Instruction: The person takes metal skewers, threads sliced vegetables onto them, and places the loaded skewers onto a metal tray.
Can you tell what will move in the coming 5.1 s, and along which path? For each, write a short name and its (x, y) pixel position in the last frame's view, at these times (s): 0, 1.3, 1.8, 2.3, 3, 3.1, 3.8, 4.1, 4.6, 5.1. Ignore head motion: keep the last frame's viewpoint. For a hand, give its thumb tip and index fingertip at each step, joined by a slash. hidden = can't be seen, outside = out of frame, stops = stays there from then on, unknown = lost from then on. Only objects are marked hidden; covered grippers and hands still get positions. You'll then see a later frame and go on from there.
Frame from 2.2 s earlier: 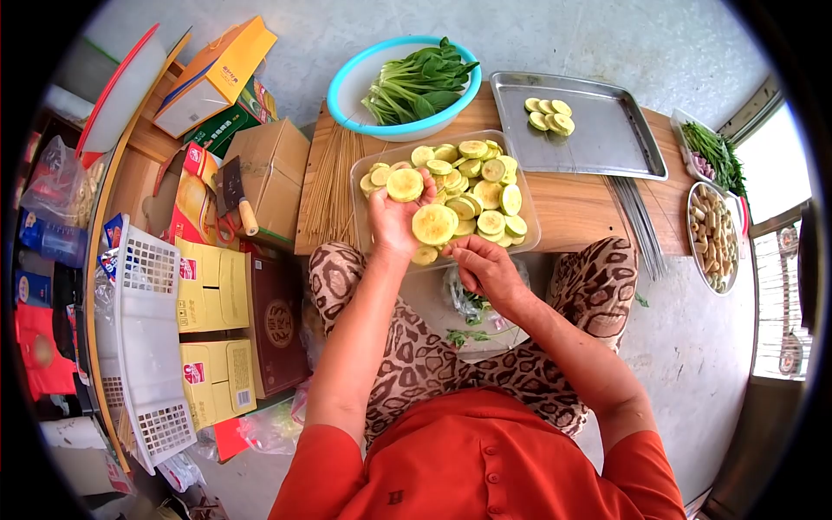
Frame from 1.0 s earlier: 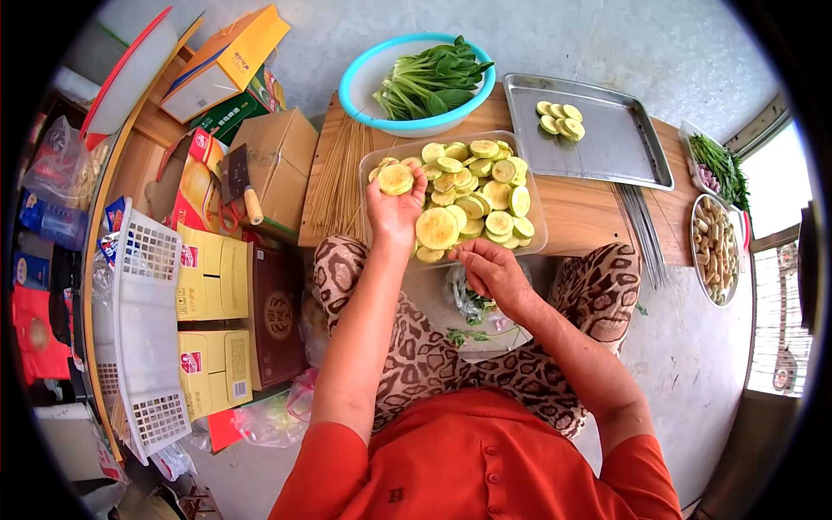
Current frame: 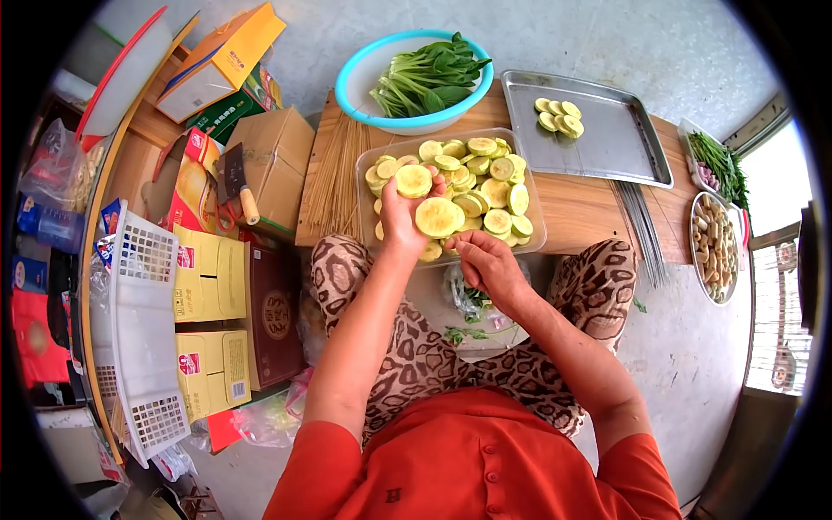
metal skewer with zucchini slice: (437, 218) (423, 212) (427, 213) (421, 213) (412, 213) (413, 213) (415, 206) (440, 202) (538, 144) (603, 140)
zucchini slice: (412, 181) (399, 180) (405, 181) (399, 180) (389, 178) (389, 178) (393, 174) (410, 169) (513, 110) (593, 124)
left hand: (396, 174)/(416, 163) (382, 176)/(400, 162) (387, 176)/(405, 164) unknown

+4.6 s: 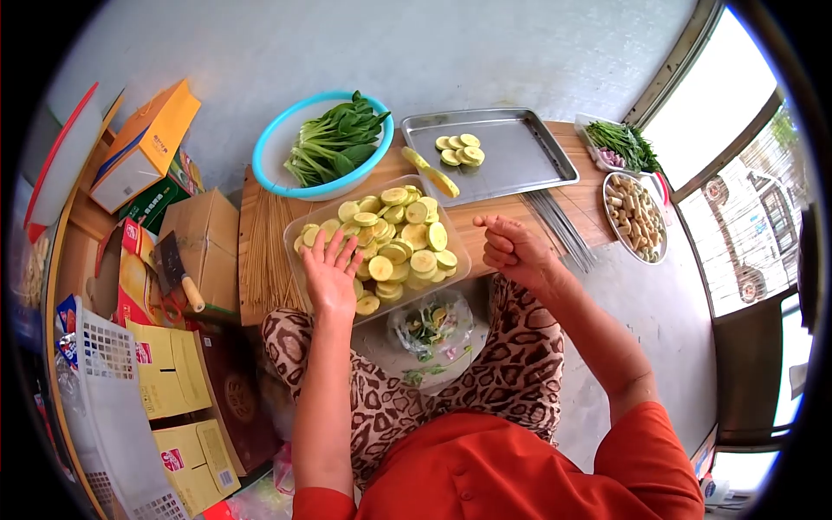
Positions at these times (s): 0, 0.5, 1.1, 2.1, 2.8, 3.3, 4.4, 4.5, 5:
metal skewer with zucchini slice: (442, 183) (503, 160) (484, 158) (491, 153) stops
zucchini slice: (415, 159) (491, 149) (483, 146) stops
thin metal skewer: hidden hidden hidden hidden hidden (558, 231) (460, 263) (419, 281) (390, 256)
left hand: (302, 245)/(325, 230) (320, 238)/(344, 228) (342, 228)/(373, 228) (351, 230)/(377, 233) (354, 239)/(375, 241) (355, 240)/(373, 243) (362, 232)/(385, 229) (354, 236)/(378, 232) (347, 243)/(365, 244)
right hand: (491, 220)/(480, 223) (517, 177)/(511, 180) (485, 181)/(488, 183) (551, 190)/(555, 192) (566, 234)/(565, 234) (567, 242)/(566, 240) (505, 291)/(500, 292) (463, 316)/(460, 318) (417, 267)/(413, 274)

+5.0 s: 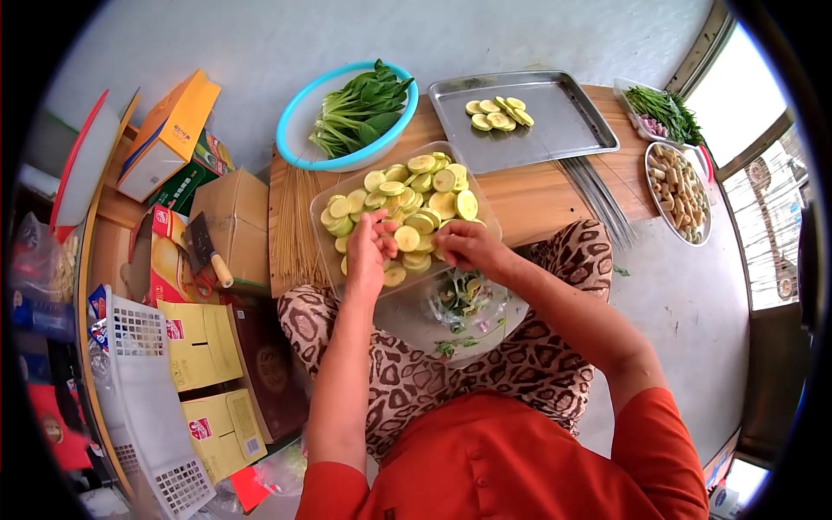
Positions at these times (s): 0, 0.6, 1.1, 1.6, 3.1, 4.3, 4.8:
thin metal skewer: (410, 227) (432, 206) (427, 207) (428, 202) (399, 237) (391, 238) (404, 235)
pale zucchini slice: hidden hidden (339, 207) (341, 205) (370, 203) (372, 207) (391, 210)
left hand: (366, 216)/(387, 215) (327, 196)/(333, 193) (344, 222)/(330, 196) (352, 226)/(332, 197) (354, 194)/(383, 186) (354, 198)/(379, 195) (373, 201)/(400, 198)
right hand: (439, 239)/(435, 246) (473, 212)/(462, 222) (462, 220)/(454, 231) (460, 222)/(453, 232) (431, 259)/(423, 268) (416, 259)/(407, 270) (417, 248)/(407, 257)

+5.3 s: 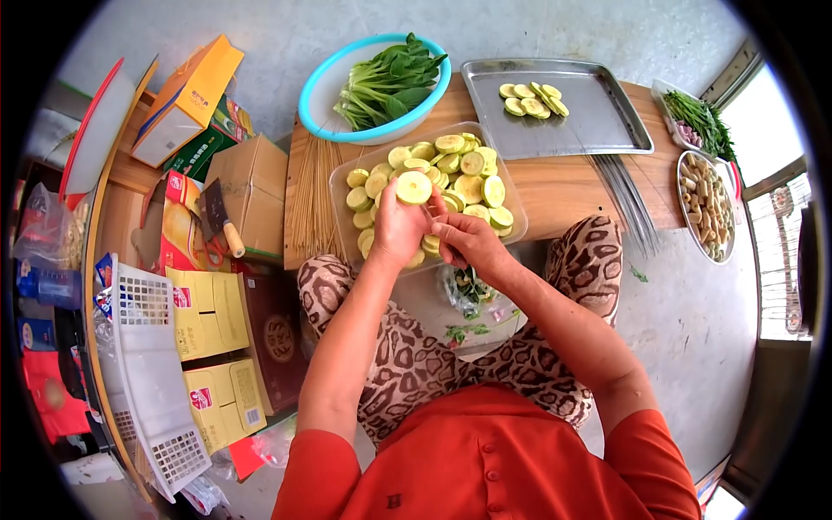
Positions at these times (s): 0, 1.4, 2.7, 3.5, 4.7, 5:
thin metal skewer: (426, 214) (482, 197) hidden (417, 232) stops
pale zucchini slice: (413, 188) (479, 181) hidden (422, 233) (421, 227) (420, 226)
green-rimmed zucchini slice: hidden (377, 244) (371, 188) (371, 188) (387, 190) (391, 192)
left hand: (398, 178)/(428, 173) (384, 253)/(370, 230) (352, 183)/(379, 171) (352, 182)/(381, 171) (369, 181)/(399, 172) (374, 183)/(405, 174)
right hand: (438, 226)/(432, 237) (490, 206)/(478, 217) unknown

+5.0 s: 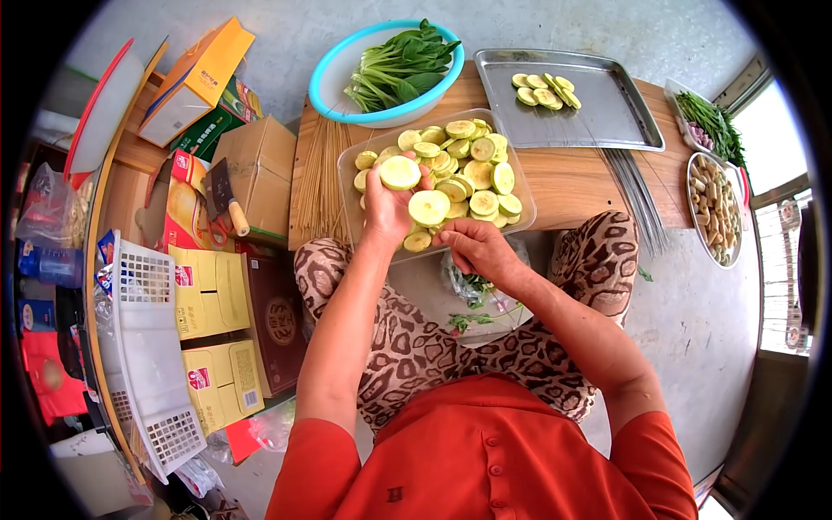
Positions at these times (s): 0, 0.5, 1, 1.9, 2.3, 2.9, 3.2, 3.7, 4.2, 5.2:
thin metal skewer: (425, 208) (424, 201) (405, 202) (411, 202) (420, 205) (496, 159) (506, 163) (489, 176) (478, 185) (448, 200)
pale zucchini slice: (428, 208) (425, 198) (405, 199) (413, 201) (421, 204) (496, 158) (507, 160) (490, 175) (480, 184) (450, 199)
green-rimmed zucchini slice: (399, 173) (402, 170) (382, 172) (390, 172) (400, 175) (483, 124) (494, 127) (474, 141) (460, 152) (426, 169)
left hand: (382, 163)/(414, 156) (384, 160)/(418, 154) (358, 165)/(391, 152) (368, 165)/(401, 153) (377, 167)/(412, 156) (371, 157)/(385, 157) (380, 167)/(376, 166) (402, 188)/(382, 179) (415, 199)/(407, 178) (397, 157)/(440, 155)
right hand: (444, 234)/(437, 247) (439, 225)/(432, 238) (427, 231)/(418, 241) (427, 226)/(422, 239) (433, 225)/(425, 239) (501, 179)/(487, 188) (513, 183)/(498, 191) (499, 198)/(486, 211) (489, 207)/(477, 220) (461, 222)/(453, 233)

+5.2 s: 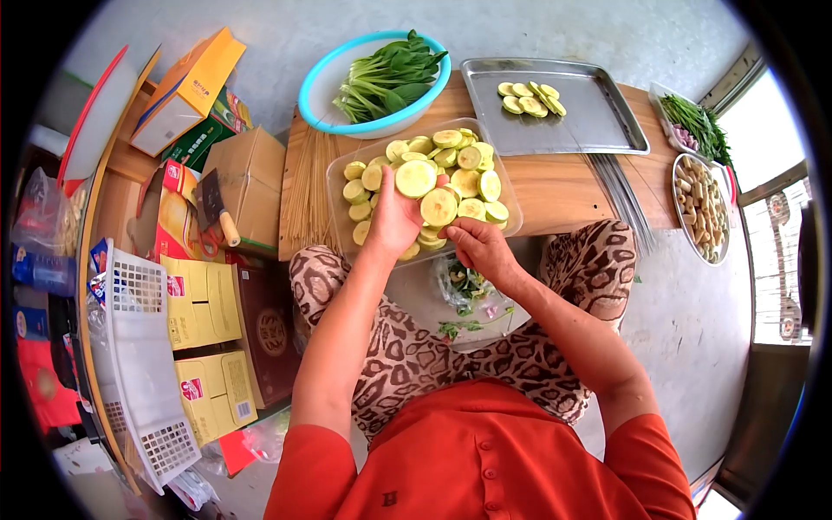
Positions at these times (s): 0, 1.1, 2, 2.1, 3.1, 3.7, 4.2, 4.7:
thin metal skewer: (437, 208) (414, 212) (411, 214) (411, 214) (406, 212) (400, 206) (447, 166) (517, 113)
pale zucchini slice: (438, 207) (415, 210) (414, 214) (414, 214) (407, 210) (395, 200) (440, 155) (503, 101)
green-rimmed zucchini slice: (415, 178) (388, 180) (383, 179) (383, 179) (380, 180) (369, 176) (414, 129) (488, 86)
left hand: (387, 166)/(428, 164) (361, 169)/(402, 158) (354, 170)/(394, 159) (354, 170)/(394, 159) (354, 179)/(406, 175) (340, 171)/(389, 156) (356, 167)/(384, 163) (365, 167)/(396, 166)
right hand: (450, 229)/(442, 240) (429, 232)/(419, 244) (428, 234)/(418, 246) (428, 234)/(418, 246) (423, 236)/(418, 246) (441, 245)/(437, 240) (478, 206)/(471, 209) (517, 129)/(514, 134)

